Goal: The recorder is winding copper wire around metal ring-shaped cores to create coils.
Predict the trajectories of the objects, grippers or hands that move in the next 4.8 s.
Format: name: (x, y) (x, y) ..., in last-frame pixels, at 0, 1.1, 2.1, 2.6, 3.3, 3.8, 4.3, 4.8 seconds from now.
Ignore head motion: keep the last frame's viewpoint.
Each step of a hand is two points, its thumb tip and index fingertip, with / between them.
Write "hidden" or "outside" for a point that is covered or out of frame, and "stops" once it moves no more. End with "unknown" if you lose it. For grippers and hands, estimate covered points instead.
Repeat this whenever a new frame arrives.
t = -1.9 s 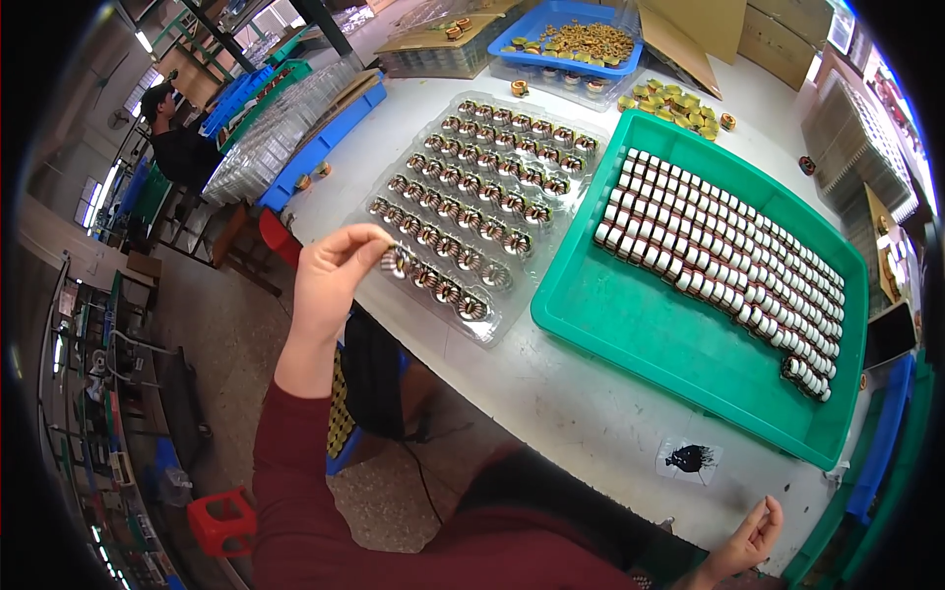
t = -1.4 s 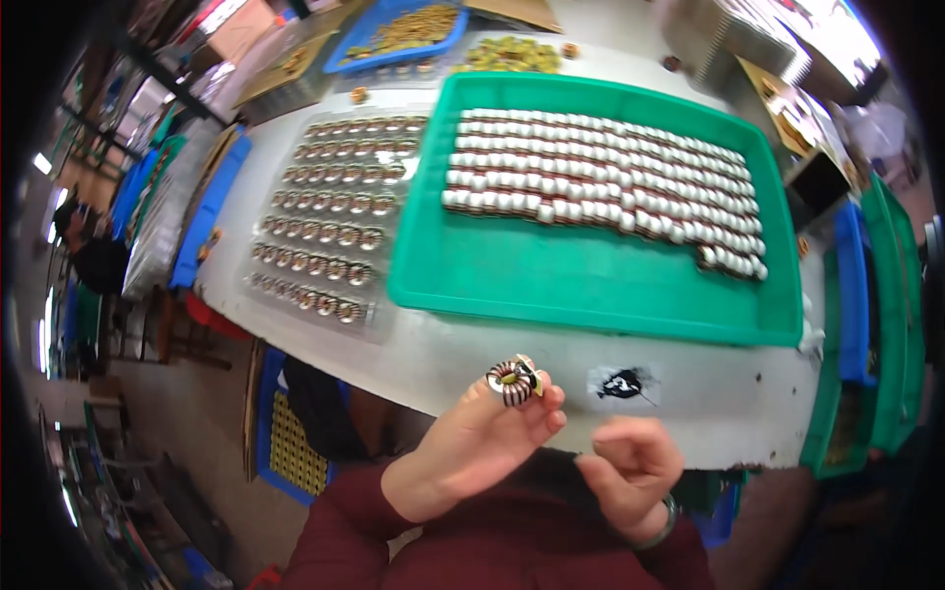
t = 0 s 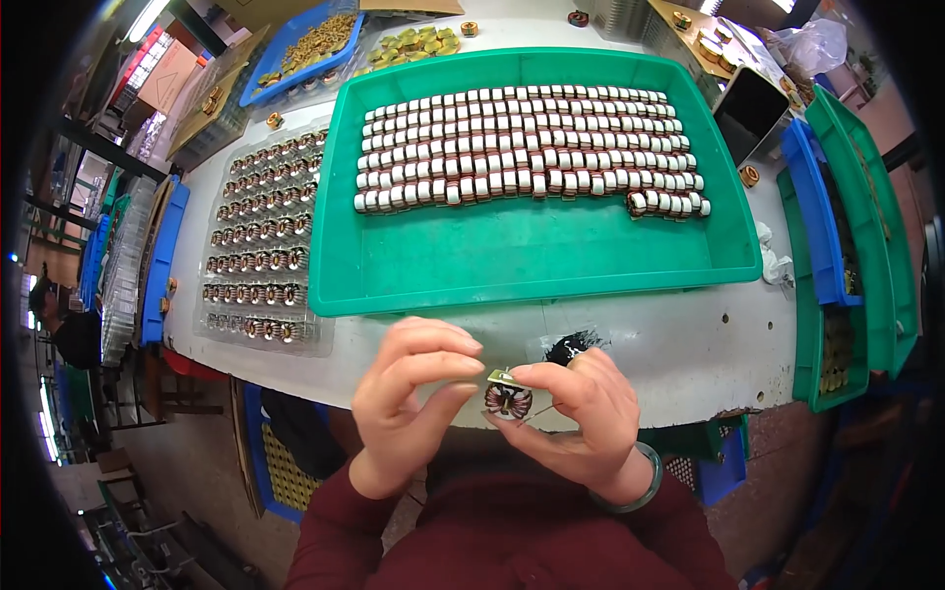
copper-wound ring coil on base: (508, 397) (323, 358) (232, 327) (232, 326) (242, 326) stops
copper-wound ring coil on base: (636, 204) (636, 204) (636, 204) (636, 204) (636, 204) (636, 204) (617, 301) (571, 442)
left hand: (481, 382)/(483, 371) (302, 351)/(309, 352) (224, 318)/(225, 319) (227, 315)/(228, 316) (215, 310)/(208, 299) (526, 246)/(546, 223) (653, 215)/(648, 212) (560, 457)/(569, 431)
right hand: (512, 397)/(518, 368) (426, 414)/(436, 358) (700, 362)/(717, 337) (699, 359)/(715, 336) (696, 362)/(711, 339) (680, 381)/(690, 366) (684, 376)/(690, 364) (650, 408)/(659, 387)

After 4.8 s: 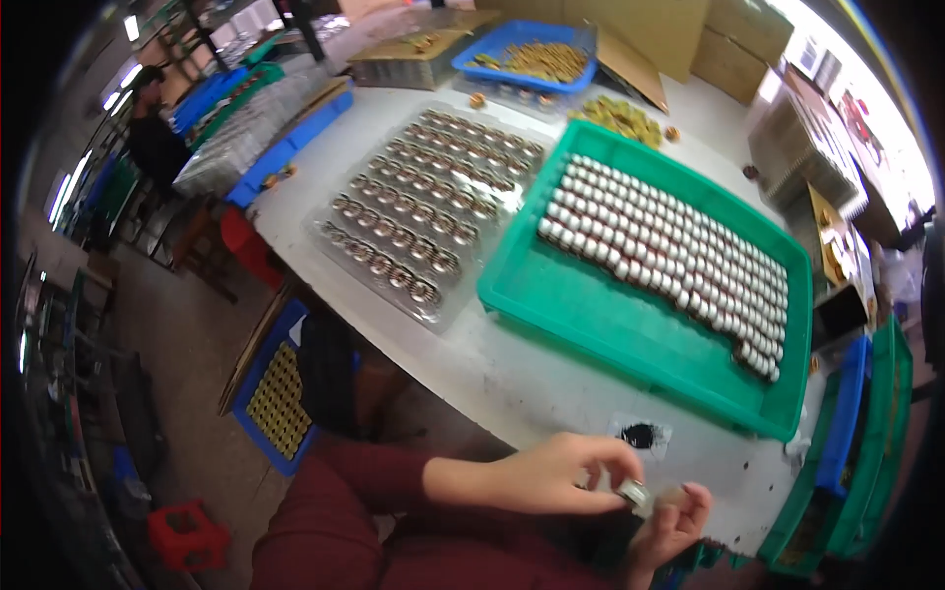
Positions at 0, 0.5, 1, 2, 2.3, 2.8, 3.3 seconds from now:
copper-wound ring coil on base: (635, 496) (581, 529) (588, 537) (585, 490) (588, 456) (598, 426) (599, 428)
short thin copper wire: hidden (611, 553) (616, 573) (662, 484) (663, 453) (654, 446) (656, 444)
left hand: (614, 506)/(634, 488) (564, 535)/(579, 513) (563, 544)/(585, 525) (564, 503)/(582, 482) (570, 467)/(586, 447) (584, 437)/(591, 425) (585, 437)/(589, 427)
right hand: (670, 502)/(683, 488) (560, 541)/(581, 524) (568, 545)/(589, 533) (661, 490)/(664, 485) (661, 469)/(667, 459) (653, 455)/(660, 448) (658, 454)/(663, 447)

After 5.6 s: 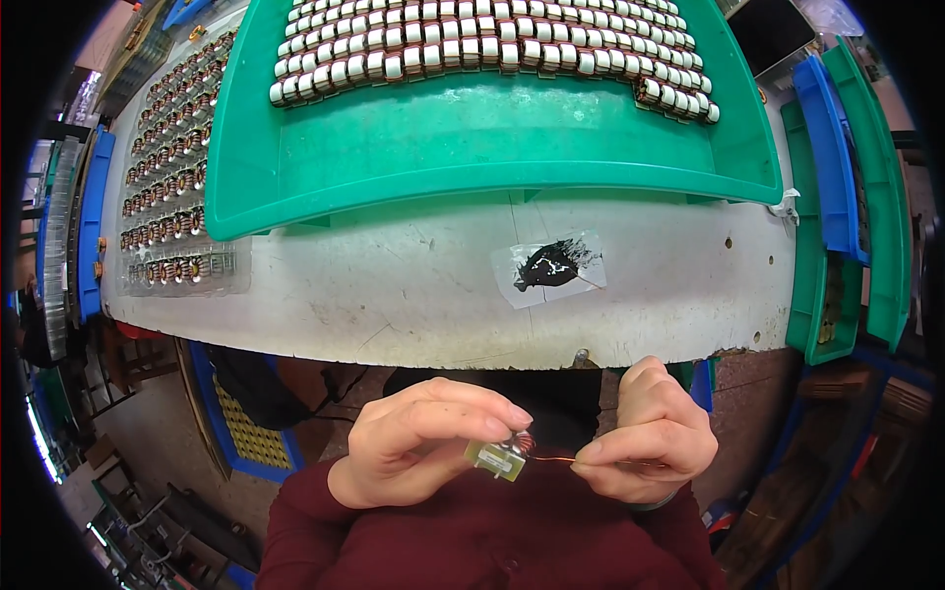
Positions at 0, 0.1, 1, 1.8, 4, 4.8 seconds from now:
short thin copper wire: hidden (565, 459) (581, 450) (574, 445) (564, 449) (594, 419)

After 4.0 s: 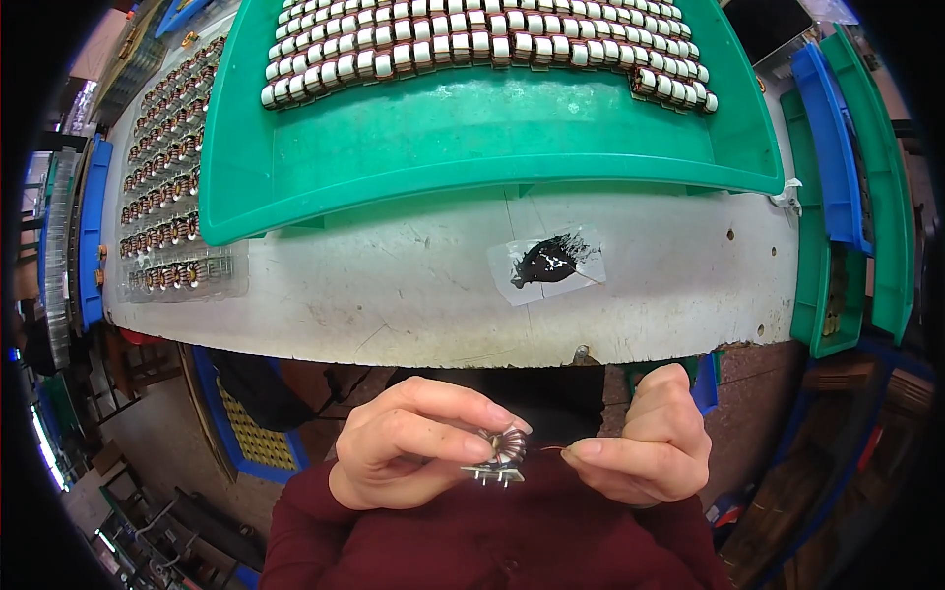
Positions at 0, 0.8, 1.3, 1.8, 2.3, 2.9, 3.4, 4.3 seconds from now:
copper-wound ring coil on base: hidden (488, 446) (499, 440) (520, 458) (518, 433) (544, 450) (539, 448) (389, 352)
short thin copper wire: (563, 448) (593, 417) (582, 373) (555, 384) (562, 392) (549, 376) (581, 397) (583, 328)
right hand: (562, 446)/(572, 444) (595, 424)/(611, 410) (603, 396)/(606, 387) (520, 458)/(532, 427) (531, 456)/(542, 430) (534, 462)/(542, 424) (523, 452)/(547, 431) (525, 399)/(540, 385)

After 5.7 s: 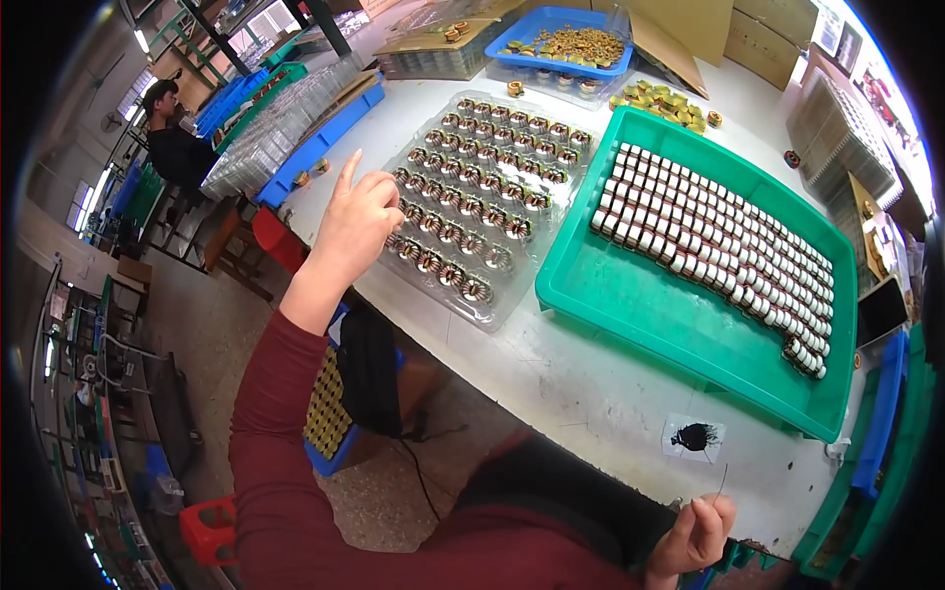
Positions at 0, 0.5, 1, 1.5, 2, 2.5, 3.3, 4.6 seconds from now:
copper-wound ring coil on base: (793, 348) (793, 348) (793, 348) (791, 371) (786, 399) (779, 434) (663, 510) (689, 510)
short thin copper wire: (722, 484) (732, 486) (775, 480) (770, 489) (765, 498) (759, 506) (692, 509) (721, 518)
left hand: (394, 220)/(388, 228) (394, 210)/(395, 205) (653, 280)/(659, 268) (781, 359)/(784, 356) (780, 353)/(782, 348) (752, 437)/(775, 421) (648, 516)/(661, 496) (672, 519)/(696, 491)
right hand: (686, 507)/(687, 504) (700, 507)/(700, 505) (747, 504)/(756, 488) (751, 508)/(763, 499) (754, 503)/(763, 501) (742, 502)/(755, 497) (658, 526)/(667, 498) (673, 527)/(691, 494)

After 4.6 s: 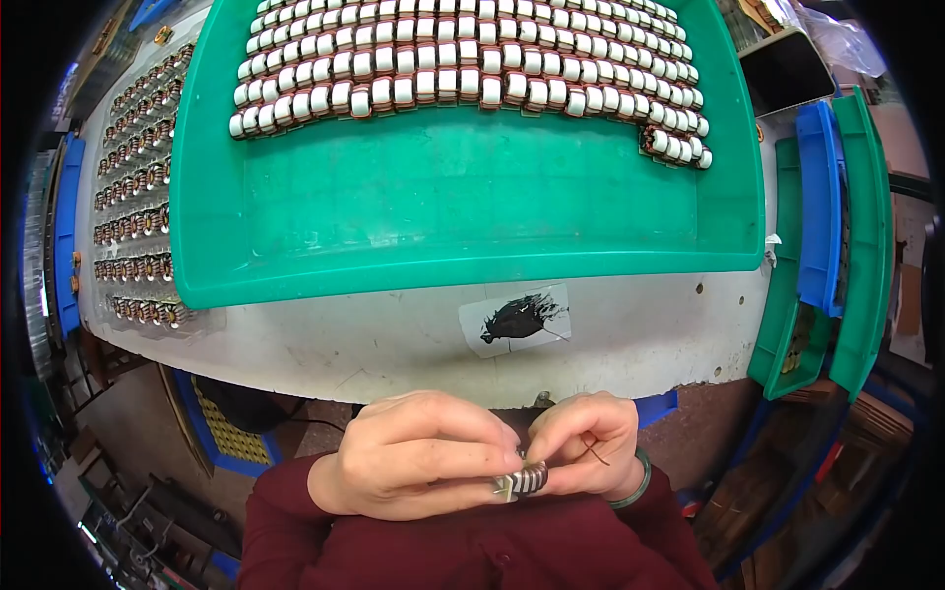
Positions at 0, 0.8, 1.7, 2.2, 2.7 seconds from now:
copper-wound ring coil on base: (521, 479) (446, 366) (449, 347) (453, 392) (484, 468)
short thin copper wire: (594, 451) (571, 336) (570, 322) (576, 335) (566, 470)
left hand: (507, 486)/(514, 462) (446, 382)/(440, 354) (457, 354)/(452, 340) (456, 403)/(450, 372) (482, 460)/(479, 454)
right hand: (526, 479)/(530, 436) (574, 346)/(583, 339) (577, 331)/(579, 323) (577, 345)/(584, 338) (553, 463)/(576, 458)

